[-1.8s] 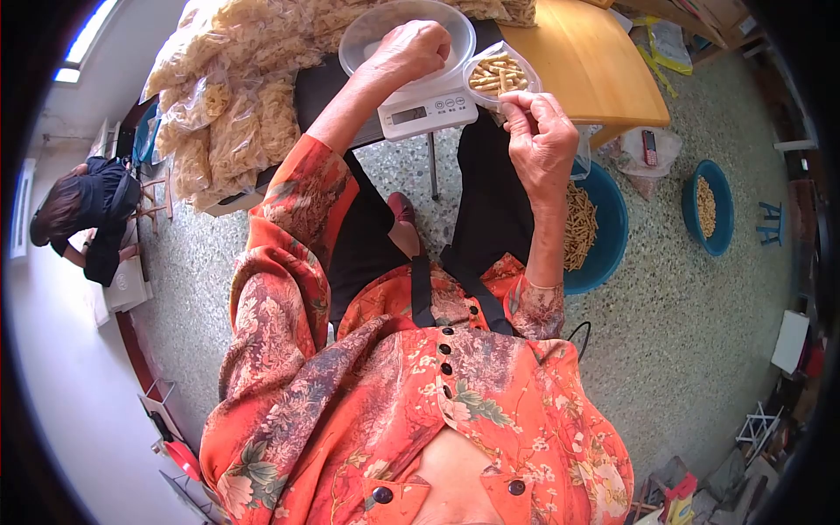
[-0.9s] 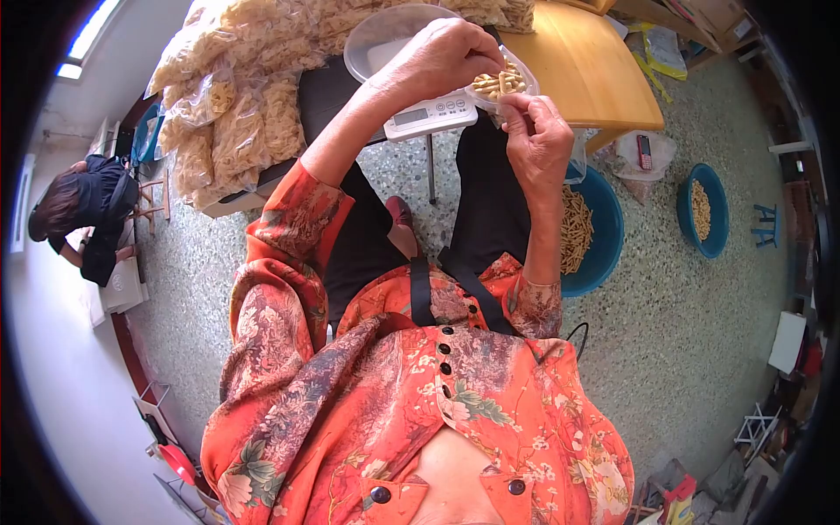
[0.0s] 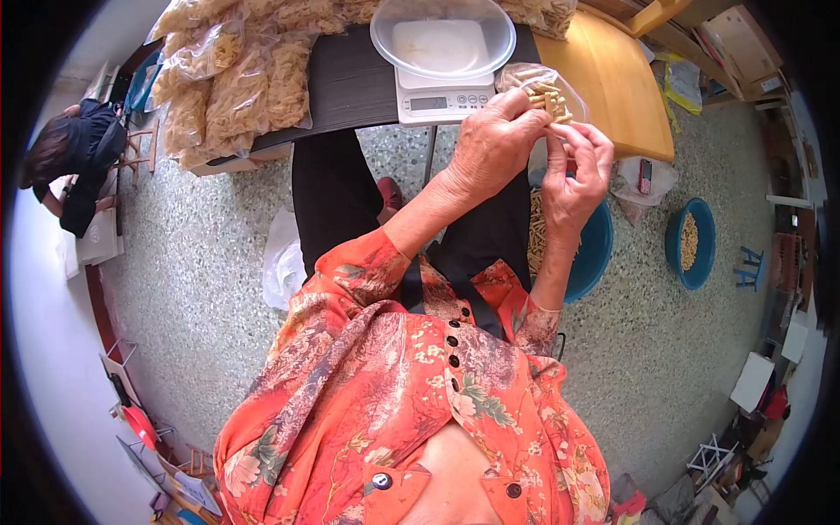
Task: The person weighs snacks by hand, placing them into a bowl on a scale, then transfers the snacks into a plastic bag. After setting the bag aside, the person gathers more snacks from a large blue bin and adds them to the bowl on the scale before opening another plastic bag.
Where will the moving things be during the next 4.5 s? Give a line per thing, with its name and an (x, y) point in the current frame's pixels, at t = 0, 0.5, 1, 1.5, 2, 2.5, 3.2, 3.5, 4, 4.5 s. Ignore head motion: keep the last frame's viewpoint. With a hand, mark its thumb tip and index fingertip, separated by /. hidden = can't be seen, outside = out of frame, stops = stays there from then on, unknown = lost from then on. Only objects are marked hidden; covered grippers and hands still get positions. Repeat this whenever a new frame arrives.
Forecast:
clear zip bag of snack sticks: (541, 97) (541, 107) (528, 108) (510, 96) (508, 97) (501, 98) (501, 96) (490, 94) (495, 94) (500, 96)
left hand: (540, 131)/(544, 124) (525, 136)/(537, 130) (510, 146)/(524, 136) (488, 154)/(491, 139) (496, 157)/(494, 140) (489, 158)/(483, 143) (489, 161)/(487, 147) (475, 160)/(479, 144) (482, 162)/(482, 143) (491, 169)/(487, 148)
right hand: (551, 136)/(560, 127) (571, 224)/(575, 221) (503, 248)/(512, 241) (500, 227)/(522, 211) (485, 226)/(508, 205) (471, 228)/(492, 216) (456, 250)/(478, 221) (457, 253)/(473, 226) (455, 265)/(467, 231) (450, 263)/(462, 231)

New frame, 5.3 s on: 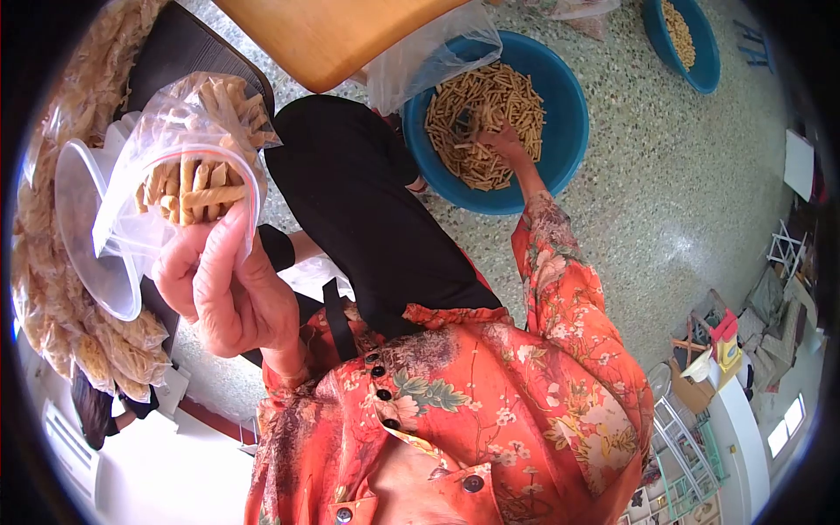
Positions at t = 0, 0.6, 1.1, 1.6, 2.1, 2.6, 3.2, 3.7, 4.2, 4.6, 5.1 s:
clear zip bag of snack sticks: (193, 160) (225, 102) (272, 81) (266, 73) (226, 91) (216, 74) outside outside outside outside outside
handful of snack sticks: (493, 135) (514, 121) (517, 118) (521, 114) (525, 113) (529, 110) (538, 112) (536, 115) stops
left hand: (254, 224)/(230, 216) (270, 162)/(255, 150) (301, 136)/(293, 130) (300, 110)/(293, 103) (206, 29)/(206, 28) outside outside outside outside outside outside
right hand: (478, 136)/(481, 115) (501, 121)/(506, 107) (505, 122)/(511, 101) (509, 115)/(514, 98) (516, 115)/(523, 98) (517, 112)/(526, 94) (527, 111)/(534, 97) (527, 112)/(534, 100) (527, 114)/(533, 98) stops

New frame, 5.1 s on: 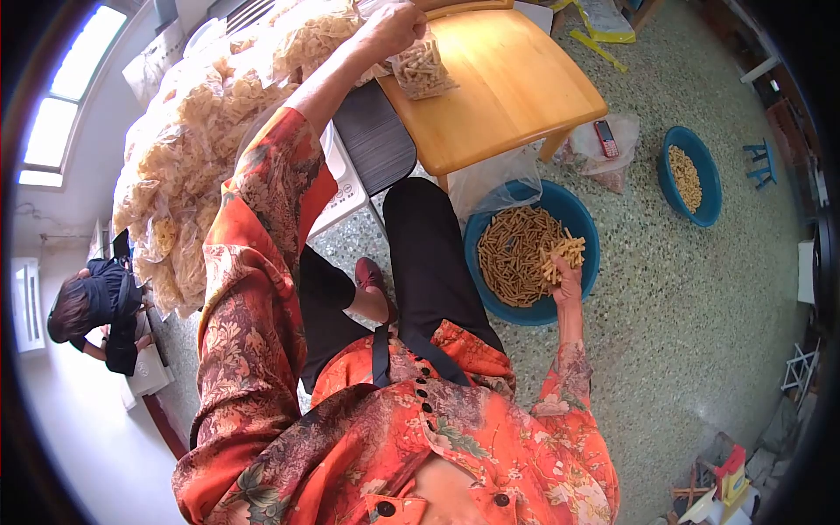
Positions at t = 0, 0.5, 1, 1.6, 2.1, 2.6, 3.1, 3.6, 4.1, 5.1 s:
handful of snack sticks: (562, 257) (562, 257) (562, 257) (560, 255) (566, 246) (574, 244) (569, 245) (573, 228) (514, 135) (307, 123)
left hand: (418, 28)/(411, 34) (409, 20)/(403, 27) (405, 17)/(397, 18) outside/(425, 17) (403, 275)/(389, 278) (404, 262)/(401, 275) (413, 276)/(409, 278) (415, 282)/(416, 280) (414, 277)/(414, 273) (219, 150)/(258, 121)
right hand: (554, 256)/(559, 242) (554, 257)/(560, 244) (554, 256)/(559, 243) (554, 253)/(560, 240) (558, 244)/(566, 229) (568, 237)/(568, 230) (559, 243)/(566, 230) (564, 227)/(568, 212) (495, 133)/(488, 125) (288, 144)/(294, 117)

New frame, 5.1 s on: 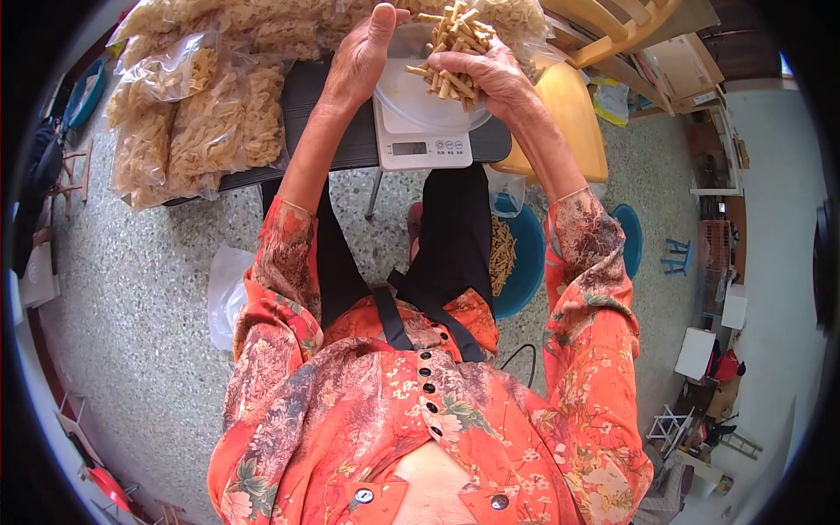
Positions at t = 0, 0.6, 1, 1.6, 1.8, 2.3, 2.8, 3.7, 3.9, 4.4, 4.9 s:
clear zip bag of snack sticks: (538, 58) (538, 58) (538, 58) (538, 58) (538, 58) (538, 58) (538, 58) (528, 76) stops
handful of snack sticks: (454, 55) (439, 62) (430, 86) stops
left hand: (388, 6)/(404, 13) (403, 11)/(413, 14) (414, 17)/(418, 23) (402, 22)/(390, 16) (403, 28)/(393, 26) (390, 36)/(395, 43) (381, 43)/(389, 48) (357, 38)/(371, 44) (366, 39)/(378, 46) (369, 41)/(379, 50) (378, 45)/(386, 54)
right hand: (433, 58)/(439, 39) (418, 79)/(436, 35) (436, 71)/(441, 44) (459, 74)/(456, 26) (467, 63)/(464, 27) (504, 60)/(495, 46) (516, 125)/(514, 117) (547, 65)/(561, 53) (547, 77)/(548, 75) (570, 62)/(569, 53) (557, 43)/(545, 10)

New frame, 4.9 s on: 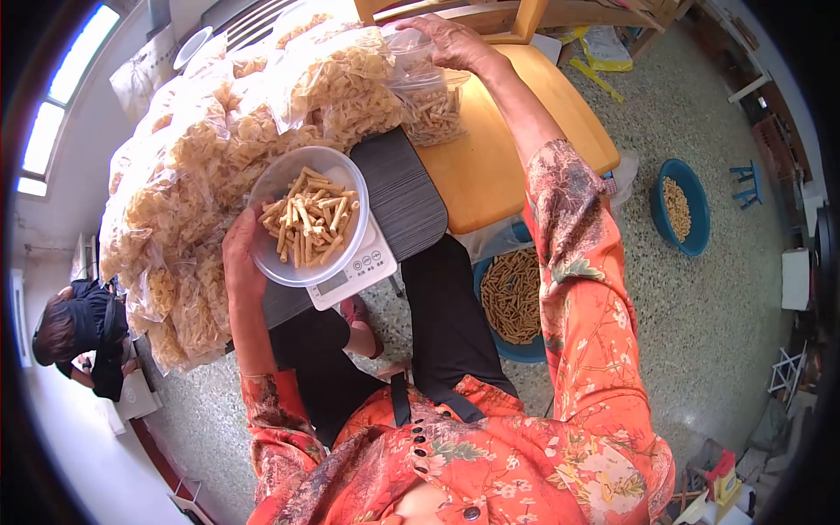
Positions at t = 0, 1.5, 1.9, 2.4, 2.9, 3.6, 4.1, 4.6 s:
left hand: (245, 211)/(267, 200) (251, 212)/(272, 201) (248, 209)/(271, 199) (255, 315)/(269, 304) (255, 348)/(287, 341) (243, 352)/(272, 345) (245, 358)/(269, 352) (254, 355)/(277, 349)
right hand: (437, 49)/(398, 26) (413, 46)/(416, 39) (487, 28)/(489, 13) (538, 251)/(544, 243) (502, 296)/(512, 285) (503, 299)/(508, 286) (507, 254)/(521, 235) (497, 277)/(501, 265)

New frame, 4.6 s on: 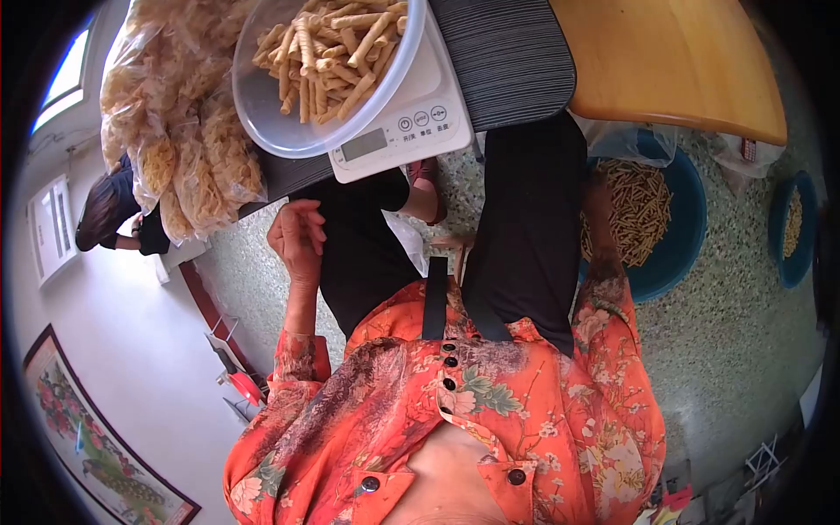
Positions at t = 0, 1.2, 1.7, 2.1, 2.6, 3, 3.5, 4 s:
handful of snack sticks: hidden hidden hidden hidden hidden (572, 219) (602, 219) (619, 205)
left hand: (284, 208)/(314, 203) (281, 207)/(306, 202) (281, 206)/(306, 202) (281, 205)/(305, 203) (275, 207)/(302, 207) (272, 211)/(298, 205) (279, 199)/(304, 193) (306, 185)/(326, 181)
right hand: (581, 178)/(589, 166) (579, 202)/(606, 199) (560, 211)/(590, 198) (558, 217)/(577, 199) (558, 221)/(570, 197) (558, 218)/(570, 197) (595, 209)/(603, 195) (618, 200)/(630, 181)

